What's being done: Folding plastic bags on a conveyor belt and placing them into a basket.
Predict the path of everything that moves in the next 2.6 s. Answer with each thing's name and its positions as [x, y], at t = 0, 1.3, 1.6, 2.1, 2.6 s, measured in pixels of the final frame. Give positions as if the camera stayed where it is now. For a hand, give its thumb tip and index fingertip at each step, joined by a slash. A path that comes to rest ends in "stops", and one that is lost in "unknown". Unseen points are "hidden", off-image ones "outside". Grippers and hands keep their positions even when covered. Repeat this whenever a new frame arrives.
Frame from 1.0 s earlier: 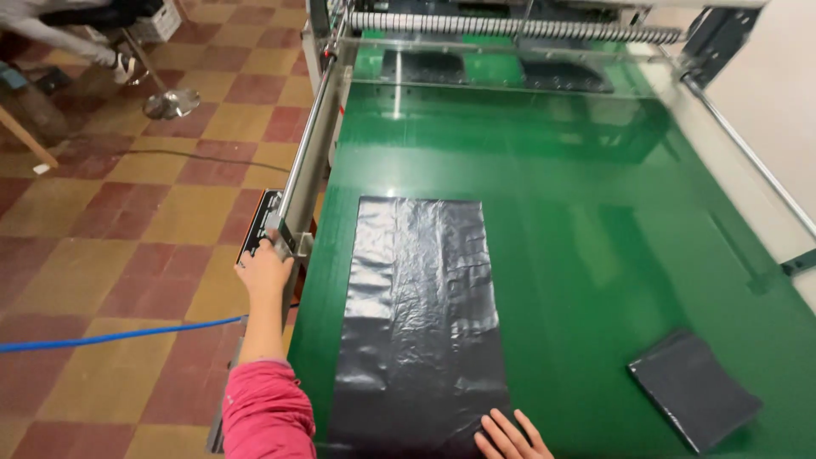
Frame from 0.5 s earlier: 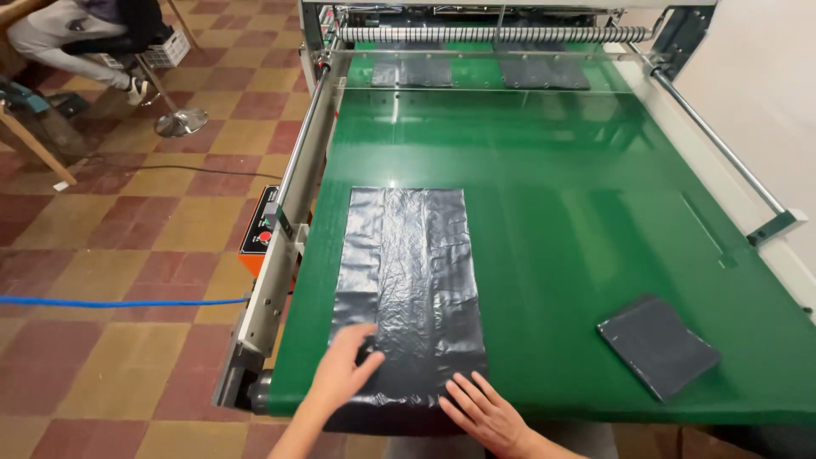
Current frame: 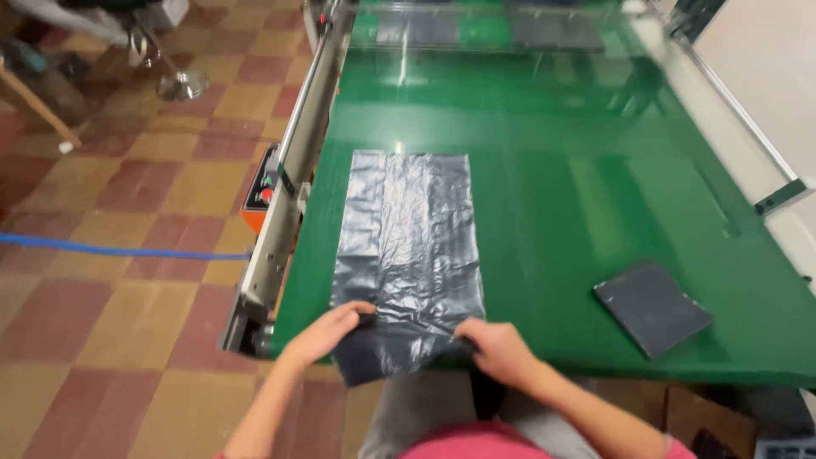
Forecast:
black plastic bag: [408, 261] [430, 271] [432, 269] [431, 293] [442, 326]
left hand: [355, 315]/[369, 309] [368, 243]/[359, 237] [413, 262]/[397, 249] [358, 283]/[342, 267] [417, 341]/[417, 343]
right hand: [474, 344]/[461, 332] [461, 225]/[467, 208] [458, 223]/[459, 211] [478, 329]/[475, 318] [423, 381]/[420, 364]

